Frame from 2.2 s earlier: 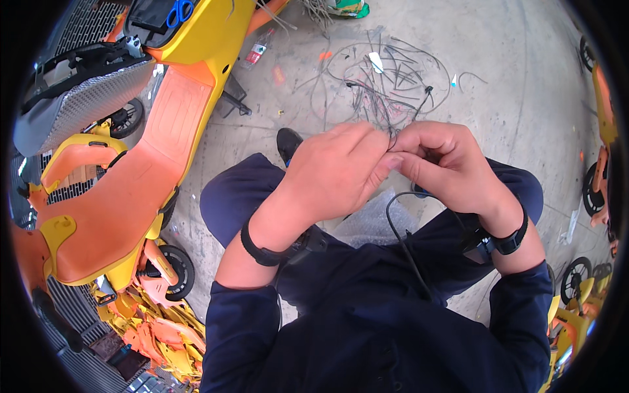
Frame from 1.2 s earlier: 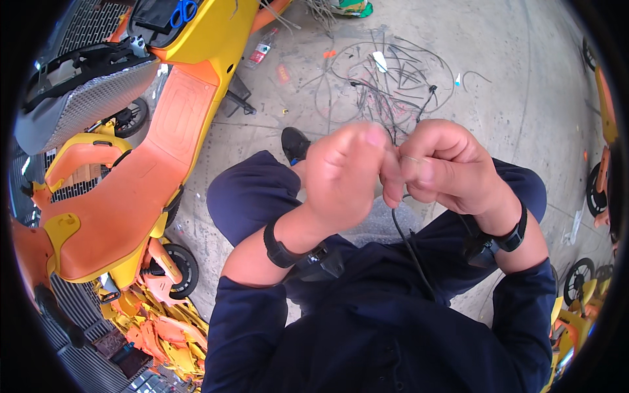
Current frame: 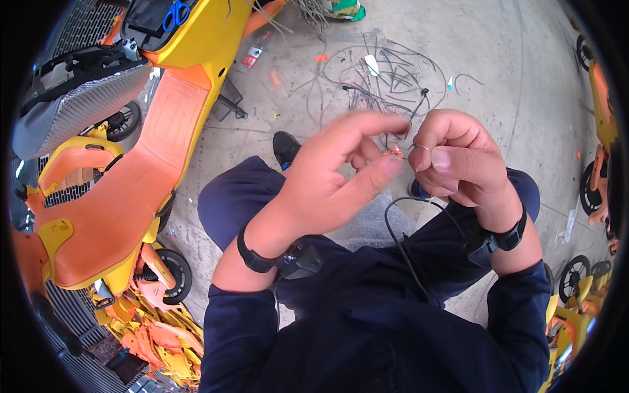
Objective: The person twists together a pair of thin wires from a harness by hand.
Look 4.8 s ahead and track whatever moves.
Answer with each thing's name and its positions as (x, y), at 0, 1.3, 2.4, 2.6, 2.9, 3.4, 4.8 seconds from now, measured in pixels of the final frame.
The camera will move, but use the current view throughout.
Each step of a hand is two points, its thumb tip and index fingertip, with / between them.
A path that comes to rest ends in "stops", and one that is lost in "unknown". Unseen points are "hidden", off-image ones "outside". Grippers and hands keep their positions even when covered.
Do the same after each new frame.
black wire harness with thin stripped wires: (407, 150) (394, 148) (397, 147) (401, 146) (394, 149) (389, 158) (402, 145)
left hand: (400, 163)/(402, 133) (385, 153)/(398, 126) (375, 146)/(381, 127) (387, 155)/(393, 132) (385, 151)/(390, 127) (377, 155)/(381, 141) (384, 153)/(385, 140)
right hand: (437, 152)/(422, 157) (410, 159)/(403, 158) (414, 160)/(398, 164) (411, 155)/(399, 156) (405, 158)/(394, 148) (400, 169)/(390, 159) (422, 141)/(409, 160)

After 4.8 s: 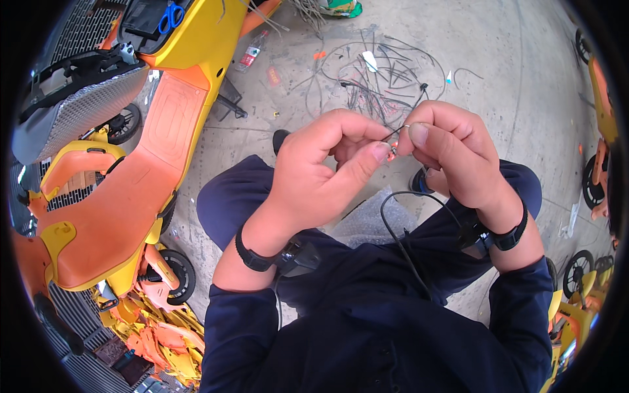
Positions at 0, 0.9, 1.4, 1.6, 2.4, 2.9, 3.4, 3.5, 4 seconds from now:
black wire harness with thin stripped wires: (396, 139) (392, 138) (385, 143) stops
left hand: (379, 147)/(379, 134) (370, 136)/(370, 113) (373, 148)/(383, 131) (369, 150)/(381, 136) (373, 151)/(375, 141) (370, 153)/(374, 142) (372, 151)/(381, 135) (369, 149)/(381, 136) (371, 151)/(376, 143)
right hand: (416, 134)/(404, 154) (407, 151)/(392, 163) (399, 163)/(393, 149) (397, 165)/(392, 153) (405, 162)/(393, 148) (406, 165)/(393, 155) (403, 158)/(400, 150) (402, 160)/(400, 151) (407, 162)/(395, 153)

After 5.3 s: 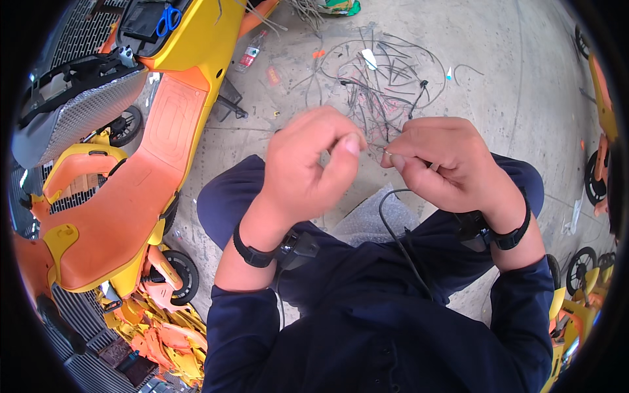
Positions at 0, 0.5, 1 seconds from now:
left hand: (359, 146)/(357, 145) (382, 164)/(371, 176) (359, 150)/(363, 183)
right hand: (409, 164)/(398, 164) (403, 177)/(394, 184) (406, 177)/(393, 190)

